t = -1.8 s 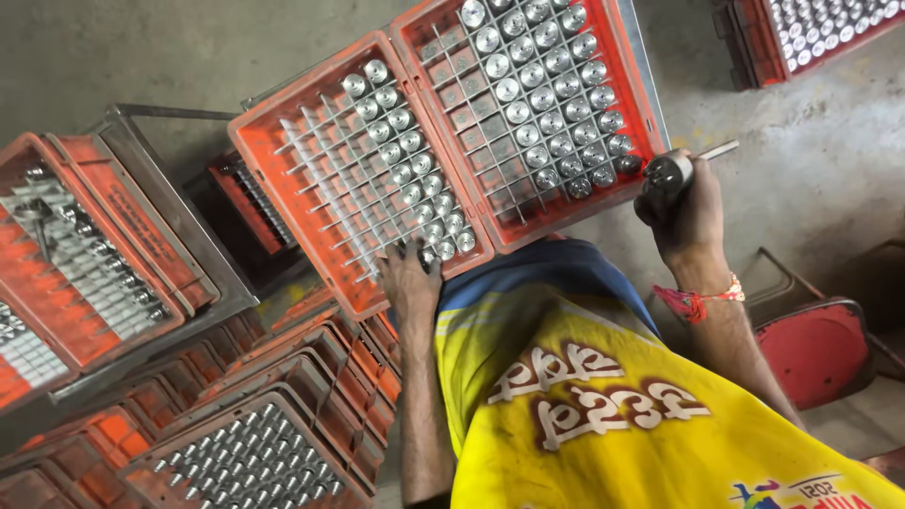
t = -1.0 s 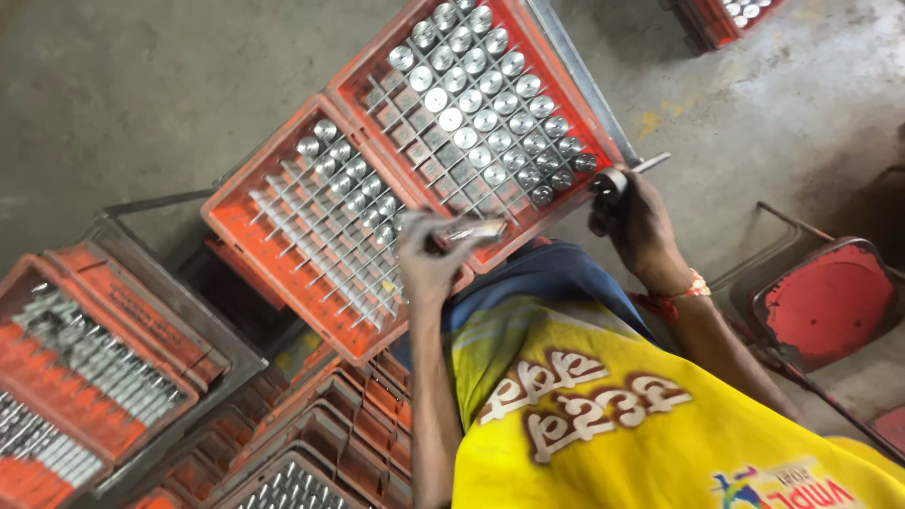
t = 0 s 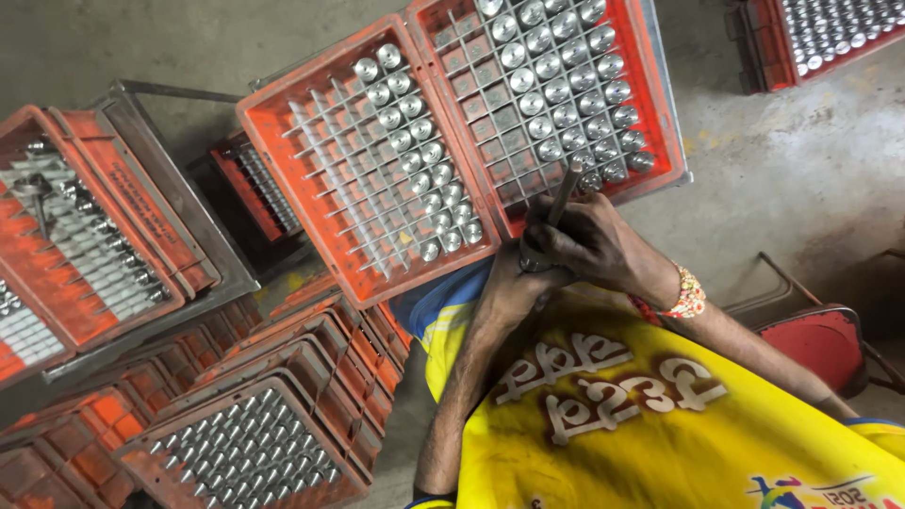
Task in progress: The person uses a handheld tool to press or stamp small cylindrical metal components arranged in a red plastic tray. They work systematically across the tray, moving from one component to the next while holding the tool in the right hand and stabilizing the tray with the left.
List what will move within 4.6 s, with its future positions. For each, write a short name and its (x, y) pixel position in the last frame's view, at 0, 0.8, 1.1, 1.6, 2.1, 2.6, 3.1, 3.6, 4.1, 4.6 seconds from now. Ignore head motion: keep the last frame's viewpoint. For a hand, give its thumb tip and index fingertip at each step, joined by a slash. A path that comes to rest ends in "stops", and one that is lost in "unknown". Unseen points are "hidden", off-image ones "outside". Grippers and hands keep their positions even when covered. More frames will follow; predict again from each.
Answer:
round metal gauge tool with rod handle: (549, 230) (722, 151) (775, 127) (697, 166) (680, 151) (590, 218) (739, 112) (687, 149) (704, 168) (652, 165)
shiny metal cylinder: (532, 259) (418, 241) (425, 226) stops
shiny metal cylinder: (550, 150) (550, 150) (550, 150) (557, 145) (520, 234) (555, 239) (437, 227) (430, 219) (424, 211) (424, 211)
shiny metal cylinder: (540, 127) (540, 127) (540, 127) (540, 127) (540, 127) (540, 127) (540, 127) (540, 127) (542, 127) (501, 135)
left hand: (571, 272)/(565, 260) (425, 248)/(409, 236) (434, 219)/(425, 214) (564, 156)/(559, 137) (580, 221)/(550, 210) (579, 223)/(563, 211) (444, 225)/(418, 209) (444, 192)/(432, 183) (547, 141)/(546, 116) (527, 156)/(496, 126)
right hand: (538, 232)/(542, 235) (894, 89)/(851, 96) (817, 111)/(775, 122) (725, 153)/(698, 161) (709, 141)/(684, 146) (594, 211)/(585, 207) (790, 96)/(730, 109) (722, 132)/(692, 137) (732, 155)/(707, 160) (673, 145)/(652, 157)

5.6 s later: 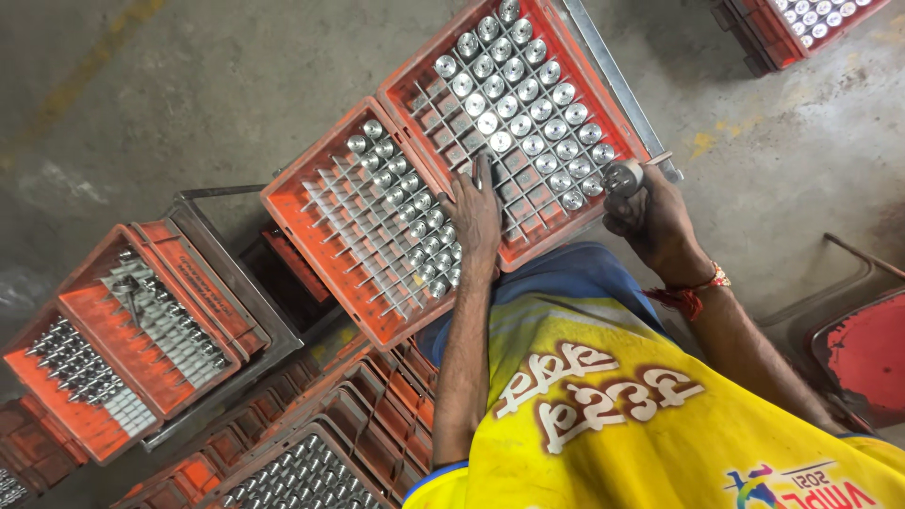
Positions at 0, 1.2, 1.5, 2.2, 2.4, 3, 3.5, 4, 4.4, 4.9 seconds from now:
round metal gauge tool with rod handle: (624, 178) (542, 242) (547, 232) (507, 247) (542, 203) (652, 143) (663, 164) (589, 161) (526, 218) (564, 190)
shiny metal cylinder: (478, 170) (506, 281) (510, 272) (497, 284) (471, 273) (402, 233) (392, 243) stops
shiny metal cylinder: (501, 141) (501, 141) (501, 141) (501, 141) (501, 141) (501, 141) (496, 139) (508, 240) (504, 255) (498, 232)
left hand: (490, 192)/(480, 152) (532, 274)/(517, 272) (532, 280)/(506, 252) (505, 275)/(486, 276) (477, 269)/(460, 266) (407, 219)/(396, 218) (503, 145)/(494, 115) (527, 221)/(519, 229) (521, 237)/(508, 230) (498, 243)/(476, 203)
right hand: (636, 161)/(618, 179) (544, 232)/(532, 237) (552, 214)/(546, 230) (504, 247)/(508, 255) (561, 182)/(546, 193) (682, 120)/(654, 136) (686, 147)/(657, 161) (595, 144)/(587, 167) (511, 221)/(518, 222) (572, 186)/(569, 177)

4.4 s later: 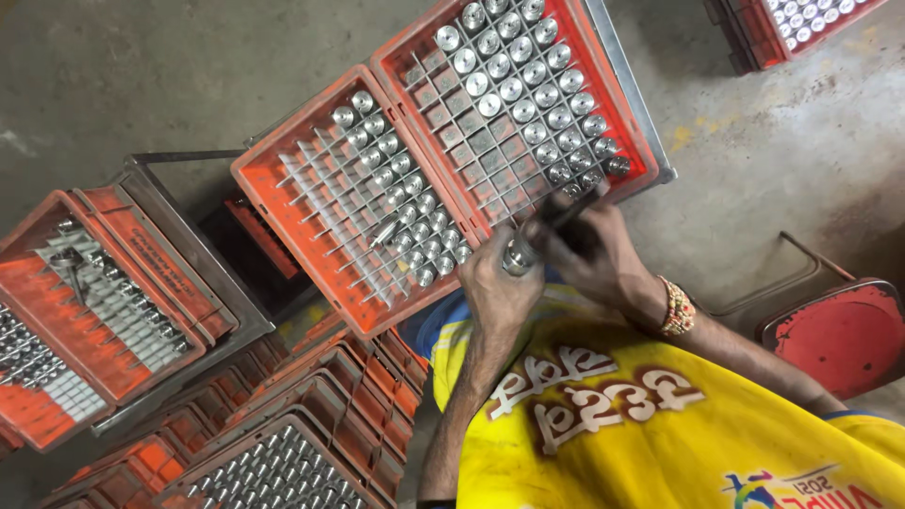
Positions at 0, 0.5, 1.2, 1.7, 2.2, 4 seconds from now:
round metal gauge tool with rod handle: (552, 226) (579, 193) (664, 164) (675, 159) (662, 193) (664, 141)
shiny metal cylinder: (518, 259) (509, 233) (379, 205) stops
shiny metal cylinder: (489, 105) (489, 105) (489, 105) (489, 105) (481, 119) (427, 236)
left hand: (539, 242)/(526, 235) (510, 245)/(489, 202) (388, 231)/(365, 229) (498, 147)/(475, 111) (479, 140)/(462, 108) (446, 239)/(417, 223)
right hand: (536, 229)/(541, 229) (587, 189)/(584, 180) (689, 138)/(664, 156) (702, 138)/(677, 157) (687, 180)/(661, 189) (689, 122)/(668, 127)

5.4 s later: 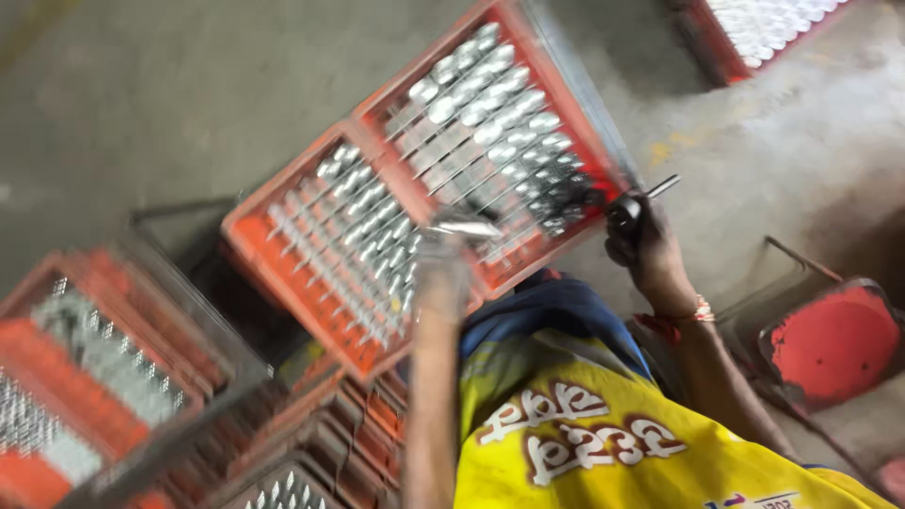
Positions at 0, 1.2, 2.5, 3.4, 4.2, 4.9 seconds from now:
round metal gauge tool with rod handle: (628, 212) (528, 301) (659, 244) (510, 283) (664, 192) (667, 230)
shiny metal cylinder: (464, 226) (519, 321) hidden (337, 218) stops
shiny metal cylinder: (441, 109) (441, 109) (435, 119) (500, 306) (326, 207) hidden
left hand: (462, 239)/(473, 248) (552, 323)/(541, 310) (437, 117)/(436, 97) (524, 288)/(516, 275) (337, 203)/(318, 197) (418, 136)/(409, 107)
right hand: (645, 191)/(622, 209) (523, 322)/(520, 311) (677, 233)/(655, 242) (512, 286)/(512, 278) (691, 173)/(673, 189) (687, 216)/(663, 226)

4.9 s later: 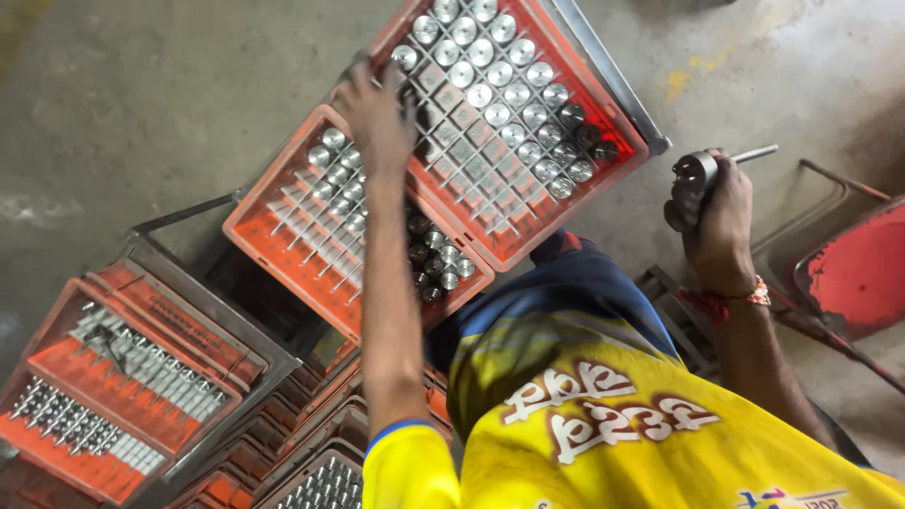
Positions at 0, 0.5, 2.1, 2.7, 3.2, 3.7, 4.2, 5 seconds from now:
round metal gauge tool with rod handle: (694, 171) (677, 170) (604, 134) (632, 126) (673, 182) (615, 214) (538, 271) (561, 267)
shiny metal cylinder: (404, 58) (399, 70) (440, 293) (419, 305) hidden hidden hidden hidden
shiny metal cylinder: (561, 188) (561, 188) (561, 188) (561, 188) (568, 187) (534, 289) (527, 299) (546, 312)
left hand: (408, 102)/(393, 70) (406, 81)/(393, 57) (464, 285)/(439, 282) (425, 293)/(417, 294) (560, 189)/(565, 175) (563, 259)/(543, 283) (557, 296)/(554, 290) (561, 305)/(544, 284)
right hand: (716, 153)/(690, 168) (696, 150)/(673, 166) (625, 100)/(600, 118) (648, 98)/(636, 126) (689, 161)/(675, 174) (620, 209)/(604, 215) (527, 286)/(538, 279) (551, 257)/(546, 257)

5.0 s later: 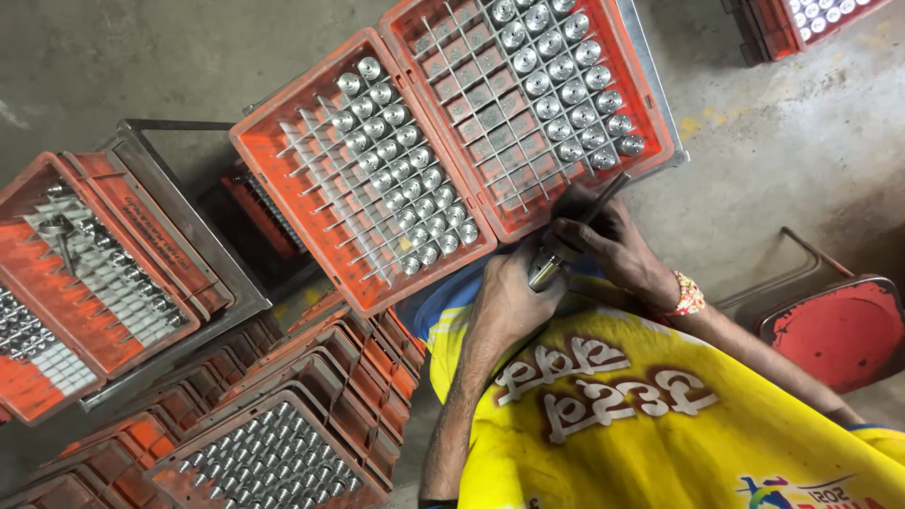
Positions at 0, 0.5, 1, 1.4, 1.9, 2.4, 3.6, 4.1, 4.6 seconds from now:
round metal gauge tool with rod handle: (568, 235) (588, 236) (666, 152) (815, 68) (657, 177) (657, 171) (570, 205) (581, 199) (568, 160)
shiny metal cylinder: (546, 271) (568, 264) (485, 251) (386, 256) hidden hidden hidden hidden hidden
shiny metal cylinder: (570, 151) (570, 151) (570, 151) (570, 151) (561, 148) (534, 200) (556, 231) (553, 232) (544, 194)
left hand: (558, 275)/(545, 252) (572, 276)/(570, 240) (499, 261)/(487, 243) (399, 249)/(380, 239) (557, 173)/(566, 138) (580, 211)/(568, 191) (569, 239)/(564, 229) (559, 230)/(552, 206) (563, 210)/(546, 186)
right hand: (562, 222)/(555, 223) (560, 227)/(548, 215) (696, 113)/(665, 128) (846, 30)/(829, 50) (672, 148)/(660, 156) (660, 146)/(650, 154) (547, 196)/(560, 202) (573, 174)/(570, 169) (561, 140)/(557, 140)

